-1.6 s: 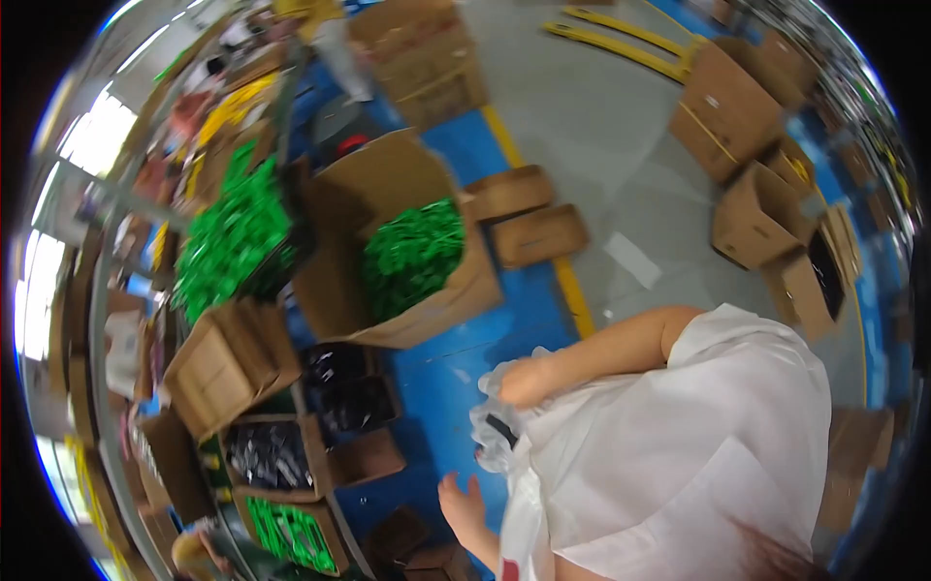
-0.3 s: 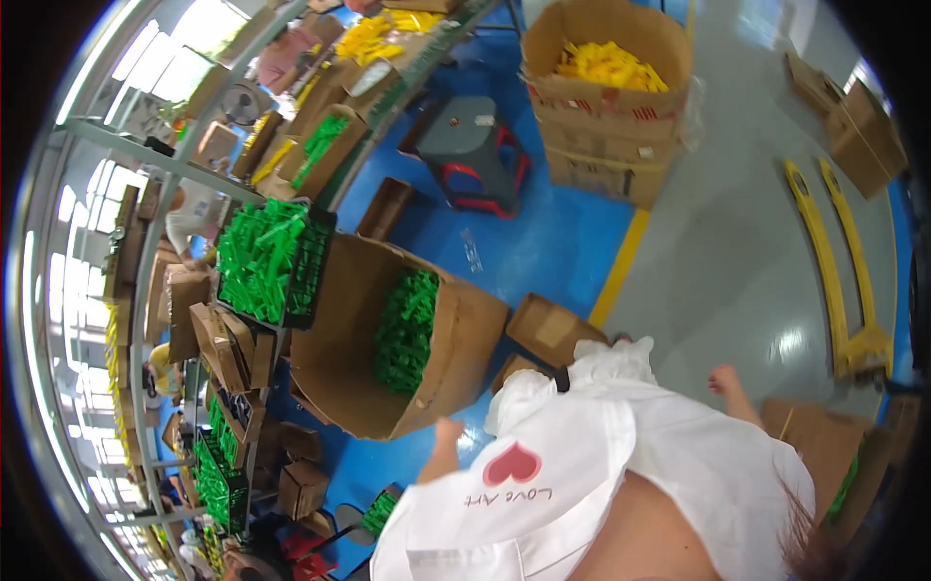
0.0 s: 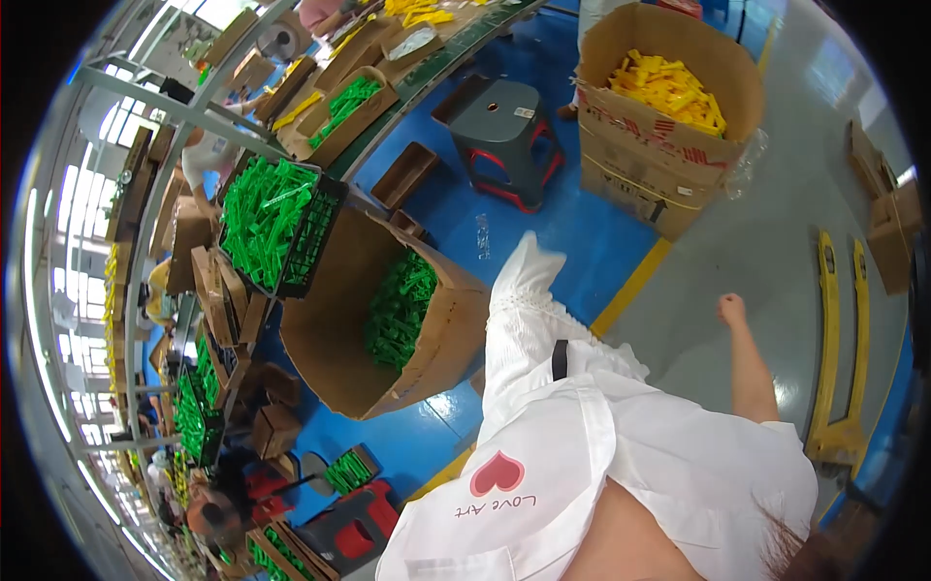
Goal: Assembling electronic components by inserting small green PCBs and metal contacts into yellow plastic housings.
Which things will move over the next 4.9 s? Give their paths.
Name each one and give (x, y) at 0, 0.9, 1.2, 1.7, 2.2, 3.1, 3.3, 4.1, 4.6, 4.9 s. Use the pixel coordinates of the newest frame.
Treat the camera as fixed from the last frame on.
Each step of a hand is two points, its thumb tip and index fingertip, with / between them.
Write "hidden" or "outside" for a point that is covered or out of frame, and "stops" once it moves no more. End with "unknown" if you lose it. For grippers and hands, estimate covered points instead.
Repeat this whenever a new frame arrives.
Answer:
cardboard tray of green housings: (343, 113) (343, 113) (343, 113) (344, 113) (321, 123) (309, 111) stops
empty shallow cardboard tray: (354, 54) (354, 54) (354, 54) (354, 54) (354, 54) (366, 44) (362, 37) (366, 25) stops
small cardboard box of white parts: (412, 44) (412, 44) (412, 44) (412, 44) (412, 44) (428, 55) (426, 54) (398, 78) stops
left hand: (484, 421)/(483, 420) (428, 271)/(425, 269) (427, 243)/(425, 245) (352, 137)/(359, 145) (295, 150)/(289, 154) (356, 84)/(352, 81) (350, 73)/(348, 74) (374, 97)/(371, 104) stops
right hand: (717, 300)/(715, 302) (603, 177)/(606, 180) (534, 126)/(536, 131) (462, 106)/(465, 110) (359, 109)/(365, 113) (449, 39)/(457, 39) (448, 40)/(455, 40) (420, 61)/(432, 66) (539, 126)/(546, 133) (554, 157)/(553, 162)

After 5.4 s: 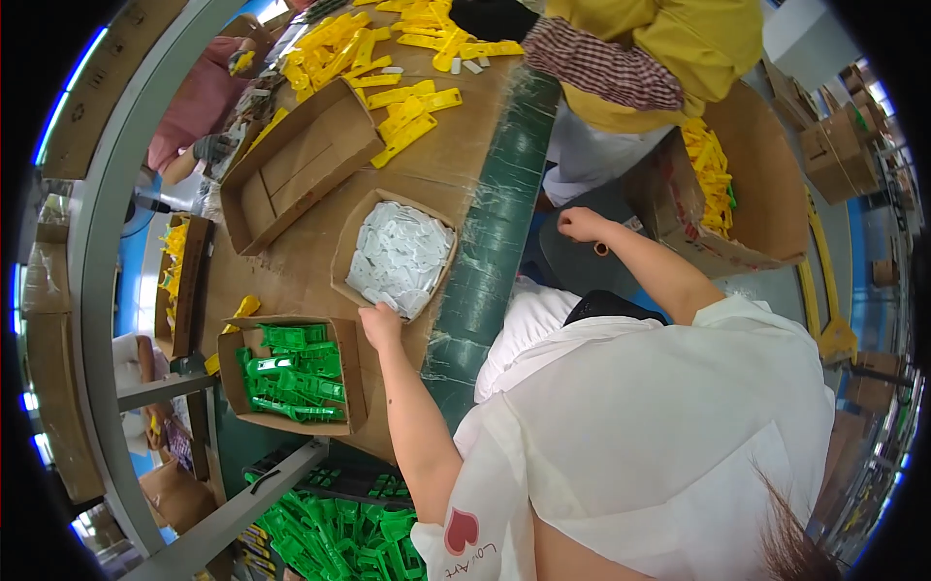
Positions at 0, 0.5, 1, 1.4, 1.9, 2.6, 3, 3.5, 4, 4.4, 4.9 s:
small cardboard box of white parts: (396, 257) (404, 277) (404, 282) (396, 271) stops
small grey finger sleeve: hidden (477, 102) (470, 94) (396, 179) (375, 213) (412, 236) (375, 243) hidden hidden hidden (390, 274)
left hand: (376, 303)/(371, 311) (382, 319)/(376, 328) (389, 328)/(374, 331) (389, 218)/(380, 210) (381, 219)/(367, 214) (402, 241)/(408, 239) (391, 263)/(380, 257) (384, 299)/(374, 297) (384, 271)/(378, 264) (387, 291)/(380, 284) (406, 288)/(395, 283)
right hand: (560, 228)/(560, 229) (480, 110)/(472, 101) (467, 97)/(465, 98) (401, 177)/(403, 181) (386, 213)/(379, 198) (403, 244)/(371, 245) (373, 238)/(365, 281) (380, 298)/(382, 321) (384, 258)/(375, 290) (380, 288)/(388, 316) (390, 274)/(390, 265)

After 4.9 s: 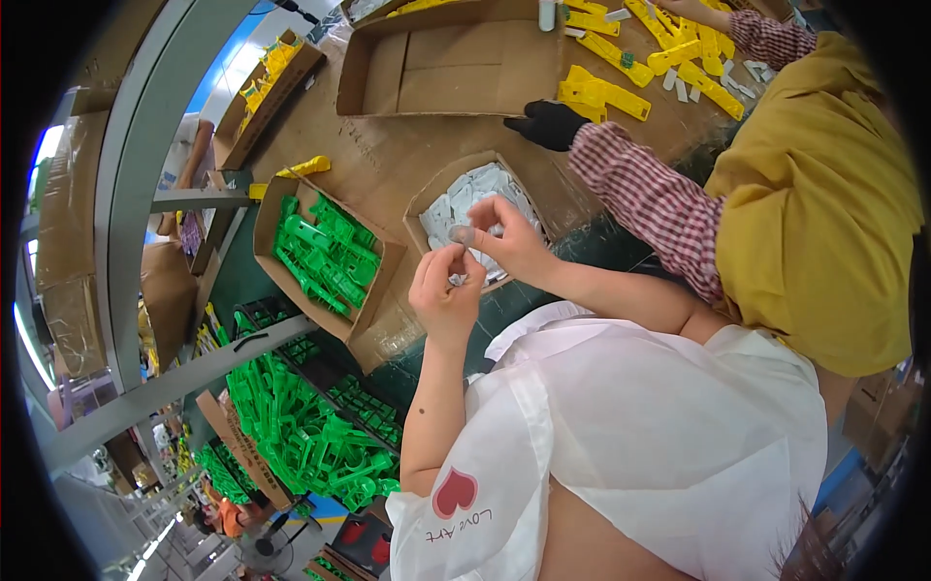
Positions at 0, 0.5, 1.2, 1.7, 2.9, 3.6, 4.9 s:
small grey finger sleeve: (461, 234) (472, 239) (482, 285) (485, 227) (514, 287) hidden hidden
left hand: (466, 256)/(460, 249) (463, 247)/(471, 234) (475, 271)/(477, 267) (489, 250)/(482, 241) (498, 287)/(502, 280) (452, 274)/(433, 267) (353, 351)/(344, 347)
right hand: (461, 234)/(468, 219) (470, 239)/(473, 211) (477, 285)/(465, 254) (482, 228)/(489, 216) (504, 293)/(486, 261) (519, 208)/(521, 193) (503, 141)/(500, 133)

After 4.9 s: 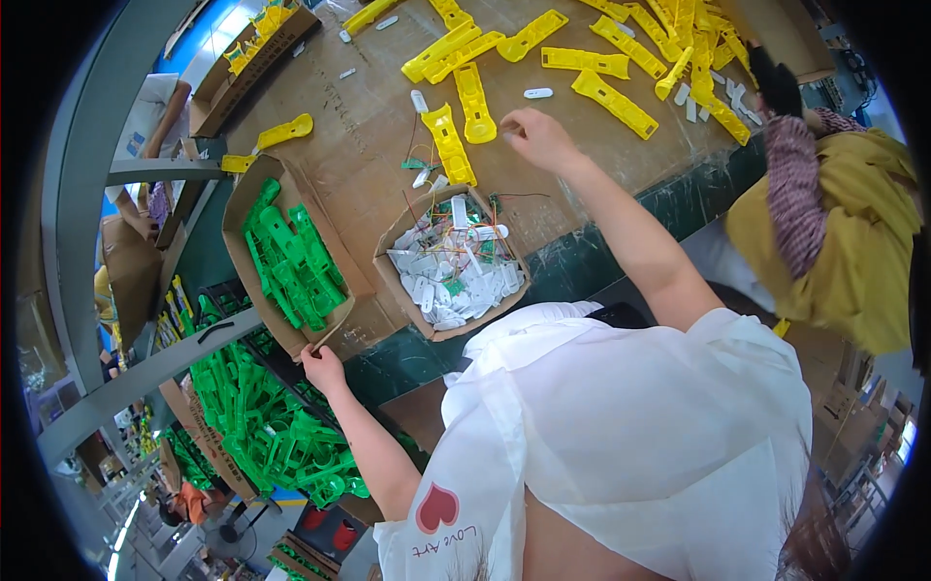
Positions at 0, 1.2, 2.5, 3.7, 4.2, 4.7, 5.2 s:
cardboard tray of green housings: (291, 257) (319, 262) stops
small cardboard box of white parts: (452, 263) (436, 297) hidden hidden hidden (435, 288) (435, 288)
large cardboard box of yellow housings: hidden (749, 362) (749, 362) (744, 366) (749, 382) (755, 382) (749, 351)
left hand: (319, 346)/(309, 342) (398, 332)/(384, 333) (677, 443)/(701, 427) (678, 417)/(682, 415) (677, 424)/(684, 421) (657, 424)/(664, 417) (683, 439)/(682, 433)
right hand: (504, 139)/(501, 130) (419, 243)/(403, 234) (628, 437)/(625, 435) (658, 398)/(656, 382) (665, 411)/(665, 396) (680, 427)/(680, 416) (699, 422)/(695, 409)

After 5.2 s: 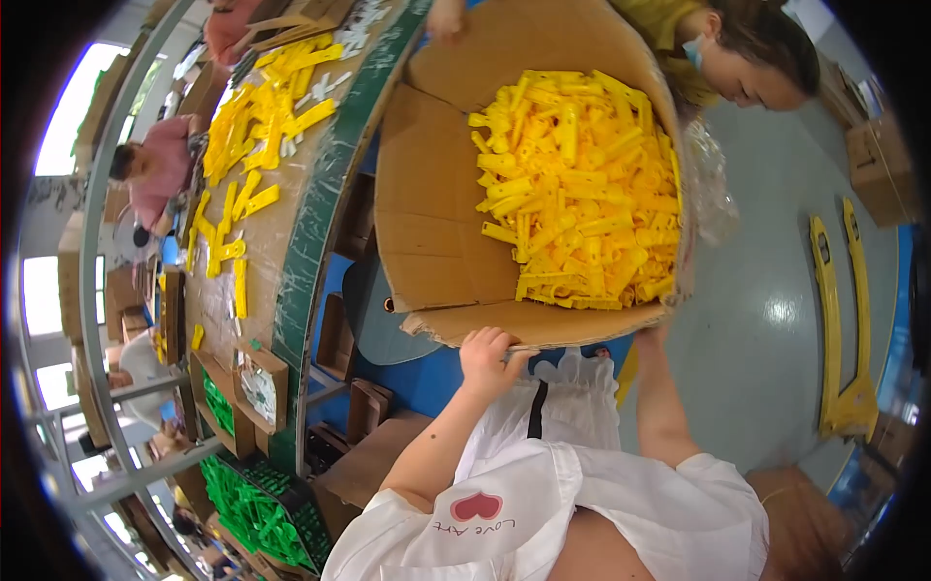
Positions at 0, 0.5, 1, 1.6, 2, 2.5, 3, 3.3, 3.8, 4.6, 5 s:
large cardboard box of yellow housings: (538, 182) (537, 179) (470, 193) (322, 192) (257, 218) (274, 192) (269, 216) (264, 200) (276, 222) (277, 180) (257, 187)
left hand: (527, 351)/(513, 345) (536, 356)/(510, 352) (322, 359)/(333, 363) (162, 295)/(189, 292) (92, 310)/(97, 293) (139, 293)/(164, 297) (138, 307)/(161, 310) (112, 321)/(136, 320) (142, 334)/(164, 330) (159, 282)/(179, 272) (90, 285)/(113, 275)
right hand: (668, 305)/(657, 296) (705, 312)/(685, 306) (699, 329)/(682, 343) (255, 378)/(305, 377) (156, 400)/(186, 391) (161, 321)/(194, 326) (173, 387)/(207, 380) (148, 437)/(180, 415) (181, 402)/(222, 400) (205, 306)/(235, 308) (130, 302)/(158, 307)

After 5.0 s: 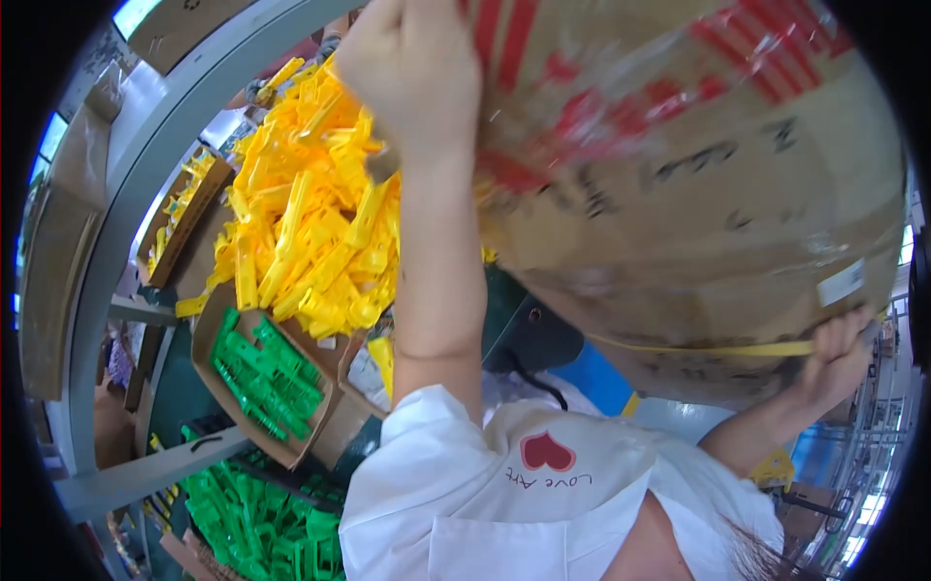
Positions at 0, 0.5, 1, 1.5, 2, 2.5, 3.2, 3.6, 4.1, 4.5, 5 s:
small cardboard box of white parts: (370, 370) (370, 370) (370, 370) (370, 370) (370, 370) (370, 370) (370, 370) (402, 363) (407, 357) (402, 359) (403, 364)
large cardboard box of yellow housings: (684, 196) (694, 193) (705, 208) (739, 255) (713, 302) (724, 367) (676, 345) stops
left hand: outside/(457, 19) (612, 185)/(578, 215) (696, 290)/(638, 285) (771, 346)/(739, 333) (723, 380)/(710, 373) (701, 463)/(707, 457) (594, 417)/(587, 413) (411, 386)/(383, 383) (398, 393)/(383, 385) (391, 398)/(381, 390) (399, 402)/(384, 394)
right hand: (871, 317)/(857, 322) (839, 341)/(823, 345) (764, 377)/(761, 380) (749, 388)/(741, 394) (691, 404)/(688, 408) (677, 468)/(671, 469) (767, 480)/(764, 481) (600, 325)/(604, 297) (471, 287)/(464, 260) (471, 295)/(474, 273) (471, 301)/(470, 276)

